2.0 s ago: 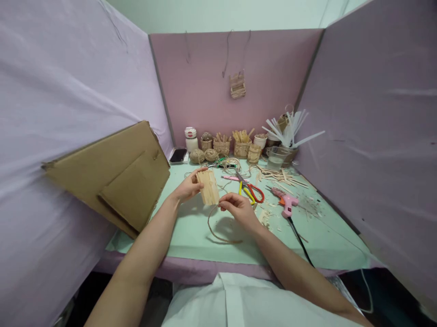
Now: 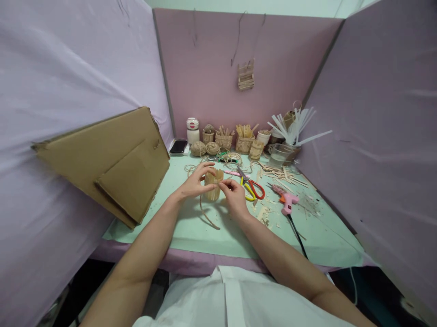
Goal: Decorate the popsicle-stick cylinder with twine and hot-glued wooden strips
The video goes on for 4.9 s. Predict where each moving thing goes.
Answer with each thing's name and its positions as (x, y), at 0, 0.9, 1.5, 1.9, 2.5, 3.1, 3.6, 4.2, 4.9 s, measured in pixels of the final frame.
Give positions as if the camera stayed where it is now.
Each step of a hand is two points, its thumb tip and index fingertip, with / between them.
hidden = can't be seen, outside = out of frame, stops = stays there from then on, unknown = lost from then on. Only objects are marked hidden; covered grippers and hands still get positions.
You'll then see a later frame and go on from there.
pink hot glue gun: (287, 198) (287, 198) (287, 198) (287, 197) (286, 185) (252, 192) (245, 195) stops
right hand: (219, 183)/(220, 184) (219, 182)/(221, 183) (229, 180)/(229, 181) (288, 193)/(294, 204) (280, 192)/(284, 192) (244, 198)/(242, 200) (239, 199)/(236, 207) (237, 201)/(235, 206) (235, 201)/(233, 205)

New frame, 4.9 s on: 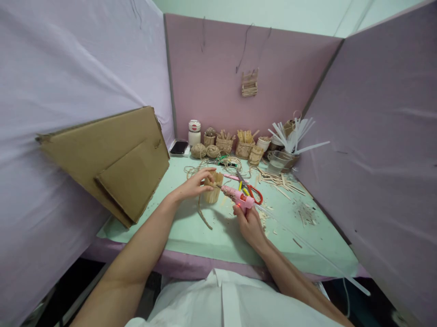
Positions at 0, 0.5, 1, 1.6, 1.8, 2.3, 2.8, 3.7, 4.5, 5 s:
pink hot glue gun: (242, 199) (242, 199) (241, 200) (242, 201) (242, 202) (242, 202) (243, 202) (285, 204) (284, 210) (284, 210)
right hand: (234, 204)/(231, 208) (234, 204)/(229, 203) (234, 205)/(230, 207) (235, 206)/(230, 201) (235, 206)/(230, 201) (234, 206)/(230, 198) (235, 205)/(231, 196) (282, 198)/(284, 210) (218, 188)/(219, 188) (223, 186)/(224, 192)

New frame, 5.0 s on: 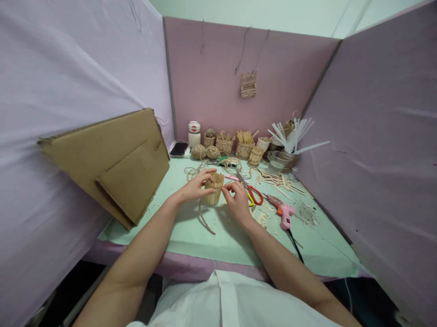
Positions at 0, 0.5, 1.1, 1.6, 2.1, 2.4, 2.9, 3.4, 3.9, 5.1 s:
popsicle-stick cylinder: (214, 190) (214, 189) (214, 189) (216, 190) (218, 201) (218, 201) (218, 202) (217, 200) (217, 200) (219, 191)
right hand: (223, 187)/(224, 192) (224, 187)/(224, 192) (223, 186)/(225, 192) (229, 187)/(230, 184) (228, 189)/(224, 181) (226, 192)/(222, 189) (224, 193)/(222, 192) (225, 195)/(221, 192) (224, 196)/(222, 192) (221, 197)/(227, 174)

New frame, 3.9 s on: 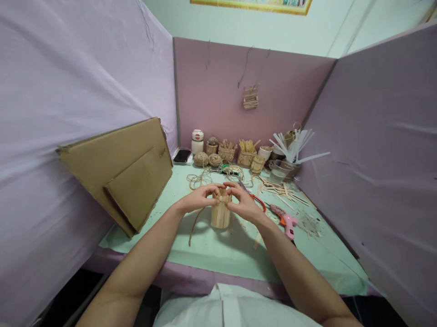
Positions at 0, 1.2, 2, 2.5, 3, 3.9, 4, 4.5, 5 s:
popsicle-stick cylinder: (221, 209) (222, 200) (229, 195) (228, 196) (225, 198) (223, 208) (223, 209) (220, 196) (224, 197)
short length of twine: (198, 213) (201, 212) (212, 205) (215, 191) (216, 190) (224, 200) (224, 201) (221, 190) (224, 194)
left hand: (220, 204)/(217, 200) (221, 197)/(218, 195) (221, 198)/(219, 198) (219, 189)/(218, 192) (217, 188)/(215, 187) (221, 202)/(224, 184) (223, 204)/(226, 185) (223, 191)/(219, 177) (228, 197)/(222, 181)
right hand: (227, 204)/(225, 200) (224, 206)/(230, 182) (225, 201)/(239, 182) (226, 202)/(238, 182) (224, 205)/(234, 182) (227, 216)/(225, 188) (228, 218)/(223, 189) (225, 203)/(233, 183) (220, 201)/(231, 184)

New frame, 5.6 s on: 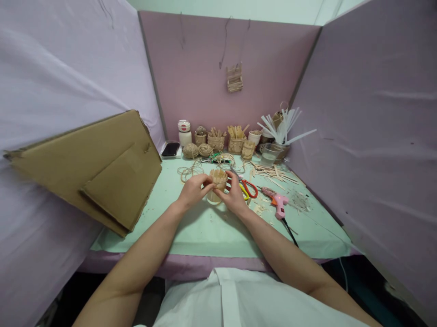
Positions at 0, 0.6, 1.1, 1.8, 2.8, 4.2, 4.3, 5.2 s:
left hand: (213, 183)/(211, 185) (212, 180)/(211, 182) (210, 180)/(214, 177) (211, 181)/(214, 178) (202, 180)/(201, 180) (204, 185)/(205, 183) stops
right hand: (213, 189)/(224, 171) (213, 189)/(224, 170) (216, 185)/(222, 170) (221, 179)/(221, 174) (225, 180)/(220, 174) (218, 183)/(215, 185) (221, 182)/(213, 177) (219, 181)/(214, 183)

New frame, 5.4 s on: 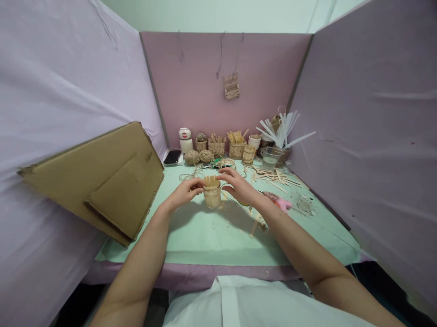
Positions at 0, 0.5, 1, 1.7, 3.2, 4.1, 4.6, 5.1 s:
pink hot glue gun: (283, 204) (280, 207) (281, 205) (253, 192) hidden (231, 202) (277, 194) (283, 203)
left hand: (205, 190)/(206, 188) (207, 188)/(209, 186) (208, 186)/(211, 184) (208, 187)/(211, 181) (212, 192)/(214, 183) (211, 192)/(214, 182) (210, 191)/(208, 184) (209, 188)/(207, 186)
right hand: (223, 185)/(215, 180) (268, 198)/(277, 211) (276, 205)/(288, 216) (244, 202)/(247, 201) unknown

